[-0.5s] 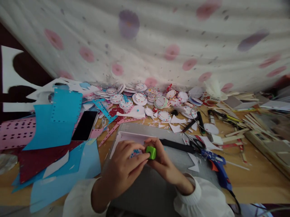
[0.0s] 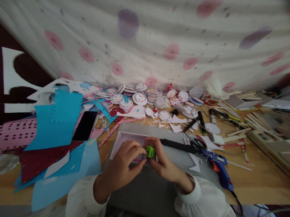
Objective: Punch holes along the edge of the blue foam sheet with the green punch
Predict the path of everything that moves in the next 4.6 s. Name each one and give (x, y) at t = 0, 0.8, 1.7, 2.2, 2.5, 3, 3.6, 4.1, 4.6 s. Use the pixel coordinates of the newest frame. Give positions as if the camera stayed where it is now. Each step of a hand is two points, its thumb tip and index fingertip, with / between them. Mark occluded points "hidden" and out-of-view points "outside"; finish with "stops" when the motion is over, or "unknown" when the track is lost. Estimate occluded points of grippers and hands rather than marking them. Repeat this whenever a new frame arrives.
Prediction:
green hole punch: (150, 152) (150, 152) (150, 153) (147, 155) (149, 162) stops
left hand: (142, 159)/(146, 157) (144, 156)/(148, 155) (138, 148)/(140, 151) (131, 148)/(128, 153) (91, 173)/(94, 165) (60, 172)/(71, 159) (49, 166)/(64, 148) (69, 145)/(81, 140) (60, 142)/(68, 144)
right hand: (150, 161)/(146, 143) (149, 160)/(144, 143) (150, 161)/(144, 142) (140, 162)/(140, 152) (143, 162)/(143, 158) stops

